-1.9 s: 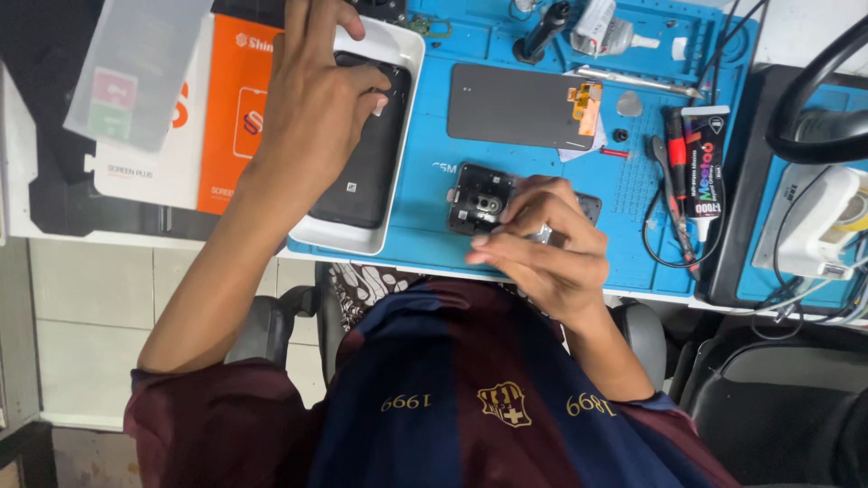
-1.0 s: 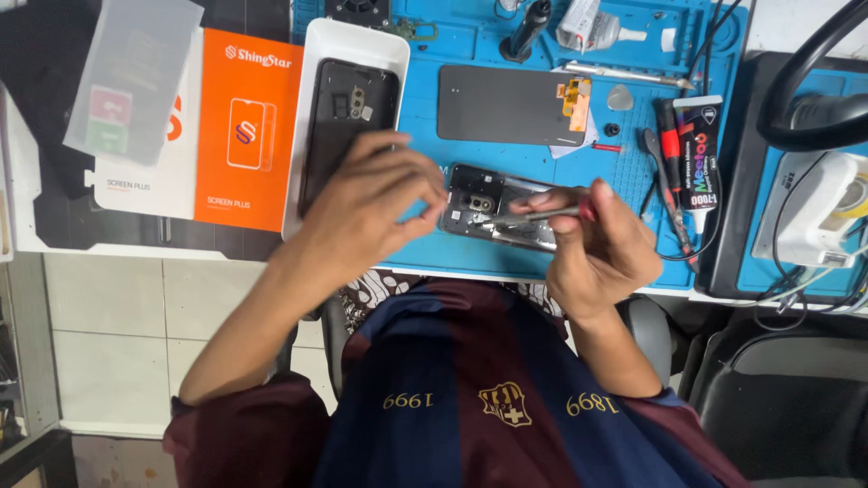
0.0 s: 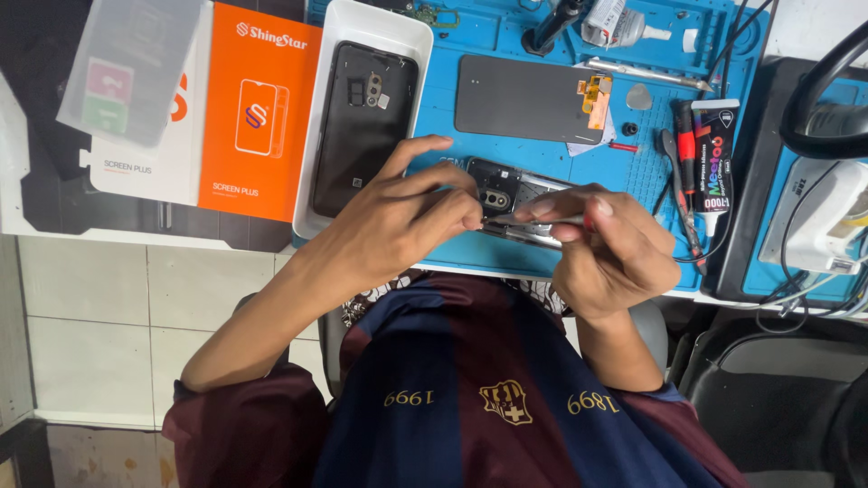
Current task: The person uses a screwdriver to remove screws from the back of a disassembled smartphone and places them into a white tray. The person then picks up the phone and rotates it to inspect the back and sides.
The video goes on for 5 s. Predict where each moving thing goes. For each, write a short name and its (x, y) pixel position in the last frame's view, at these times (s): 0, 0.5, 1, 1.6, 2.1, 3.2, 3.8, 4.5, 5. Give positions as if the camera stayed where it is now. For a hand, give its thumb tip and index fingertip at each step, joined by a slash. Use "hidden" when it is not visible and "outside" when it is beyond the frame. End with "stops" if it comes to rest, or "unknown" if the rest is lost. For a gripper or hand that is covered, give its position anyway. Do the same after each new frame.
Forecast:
silver precision screwdriver with red cap: (553, 220) (521, 202) (489, 196) (478, 225) (483, 223) (595, 223) (605, 224) (608, 224) (595, 224)
left hand: (474, 231)/(466, 218) (465, 218)/(465, 220) (456, 207)/(444, 189) (372, 109)/(371, 100) (398, 102)/(397, 84) (497, 226)/(497, 206) (493, 226)/(501, 206) (489, 224)/(492, 214) (493, 224)/(491, 222)
right hand: (560, 211)/(595, 192) (513, 193)/(538, 167) (489, 195)/(492, 160) (474, 246)/(457, 238) (471, 240)/(460, 226) (614, 239)/(665, 208) (625, 237)/(678, 209) (634, 240)/(684, 207) (608, 240)/(673, 212)

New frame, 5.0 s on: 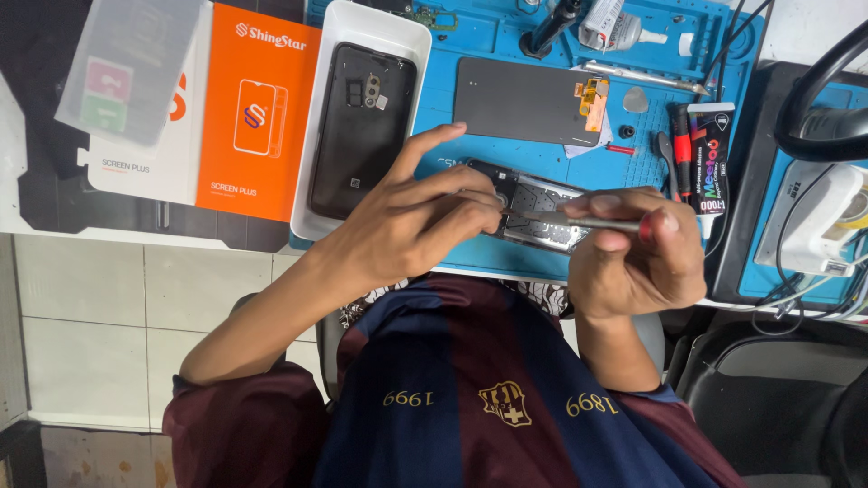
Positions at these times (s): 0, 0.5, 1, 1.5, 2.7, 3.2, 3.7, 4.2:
silver precision screwdriver with red cap: (591, 222) (496, 199) (481, 214) (477, 233) (483, 210) (492, 222) (485, 242) (575, 252)
left hand: (491, 224)/(489, 222) (423, 147)/(415, 120) (348, 115)/(348, 93) (344, 85)/(342, 73) (418, 173)/(416, 161) (457, 226)/(448, 197) (453, 234)/(442, 205) (491, 235)/(484, 197)
right hand: (604, 239)/(668, 210) (484, 202)/(502, 167) (458, 244)/(471, 214) (457, 262)/(458, 244) (482, 225)/(479, 206) (487, 244)/(499, 219) (467, 251)/(487, 231) (568, 242)/(619, 243)

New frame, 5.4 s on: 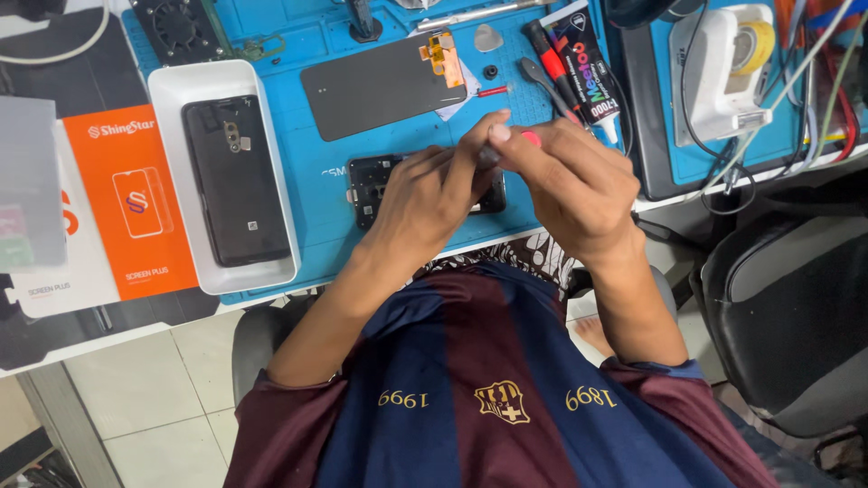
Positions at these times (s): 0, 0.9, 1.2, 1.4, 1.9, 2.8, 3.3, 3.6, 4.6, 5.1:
silver precision screwdriver with red cap: (513, 145) (560, 140) (530, 135) (528, 135) (515, 145) (516, 138) (541, 123) (605, 135) (556, 135) (527, 138)
left hand: (490, 169)/(496, 112) (502, 169)/(491, 133) (490, 156)/(483, 104) (472, 143)/(469, 95) (419, 153)/(410, 120) (251, 124)/(240, 123) (376, 175)/(359, 173) (511, 162)/(494, 142) (472, 155)/(460, 130) (261, 145)/(248, 145)
right hand: (517, 146)/(502, 125) (566, 132)/(606, 93) (533, 122)/(542, 89) (532, 117)/(534, 84) (500, 150)/(511, 114) (500, 143)/(513, 116) (544, 120)/(547, 92) (630, 136)/(684, 87) (555, 130)/(573, 101) (536, 136)/(524, 113)

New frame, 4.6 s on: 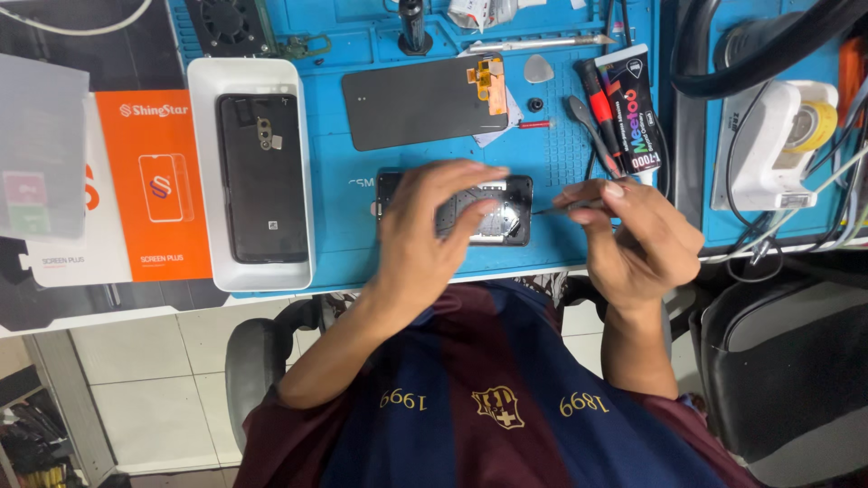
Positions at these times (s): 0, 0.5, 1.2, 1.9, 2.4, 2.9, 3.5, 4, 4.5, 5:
silver precision screwdriver with red cap: (580, 203) (550, 198) (531, 210) (534, 212) (542, 213) (548, 204) (552, 206) (550, 210) (591, 210) (591, 208)
left hand: (490, 202)/(482, 177) (272, 167)/(258, 167) (280, 132)/(265, 116) (290, 109)/(280, 115) (272, 135)/(255, 136) (463, 218)/(440, 200) (497, 212)/(490, 191) (510, 215)/(499, 169) (508, 212)/(500, 167) (507, 218)/(482, 168)
right hand: (580, 194)/(606, 177) (559, 194)/(552, 178) (520, 205)/(528, 196) (530, 190)/(538, 185) (559, 198)/(549, 196) (555, 197)/(560, 178) (566, 193)/(562, 179) (548, 207)/(568, 189) (614, 204)/(655, 178) (605, 204)/(657, 182)

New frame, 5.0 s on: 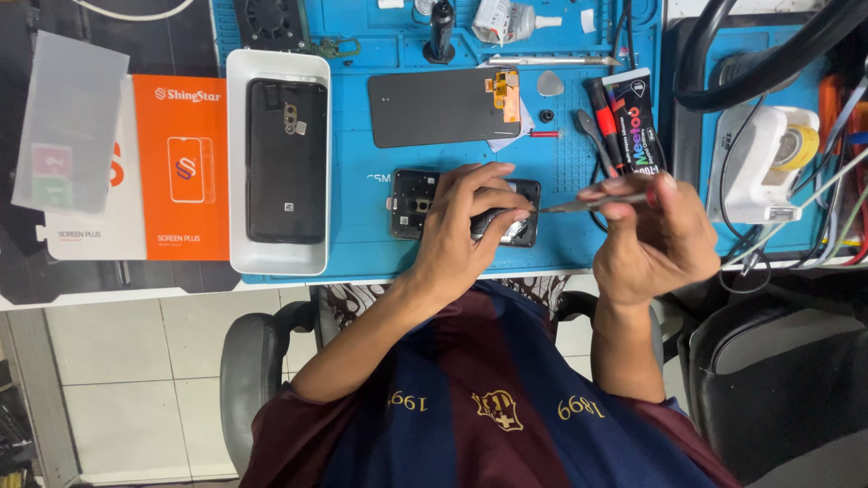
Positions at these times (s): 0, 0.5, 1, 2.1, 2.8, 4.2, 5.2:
silver precision screwdriver with red cap: (602, 202) (618, 211) (627, 219) (550, 188) (544, 188) (617, 196) (564, 200)
left hand: (521, 213)/(503, 162) (521, 211)/(496, 168) (520, 210)/(496, 176) (373, 294)/(365, 236) (180, 467)/(217, 360) (524, 204)/(517, 190) (484, 213)/(500, 197)
right hand: (613, 201)/(664, 178) (637, 220)/(697, 197) (645, 231)/(710, 208) (547, 181)/(563, 159) (549, 179)/(552, 166) (630, 212)/(704, 184) (553, 203)/(580, 177)

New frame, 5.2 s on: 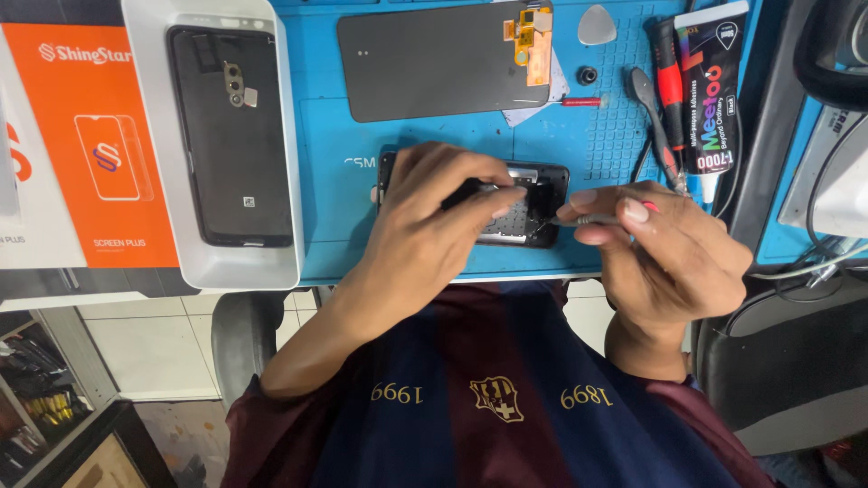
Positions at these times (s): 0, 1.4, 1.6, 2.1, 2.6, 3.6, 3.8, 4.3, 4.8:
silver precision screwdriver with red cap: (599, 218) (572, 240) (568, 247) (572, 232) (581, 233) (673, 236) (671, 231) (627, 221) (603, 218)
left hand: (491, 211)/(513, 194) (229, 97)/(210, 68) (228, 68)/(212, 52) (227, 51)/(218, 61) (435, 234)/(411, 233) (551, 229)/(554, 214) (549, 226)/(555, 220) (525, 213)/(530, 180) (284, 166)/(276, 155)
right hand: (583, 213)/(628, 196) (561, 266)/(599, 240) (551, 259)/(582, 252) (572, 229)/(603, 222) (563, 233)/(602, 219) (695, 243)/(788, 222) (687, 230)/(779, 205) (622, 211)/(673, 189) (610, 210)/(634, 193)

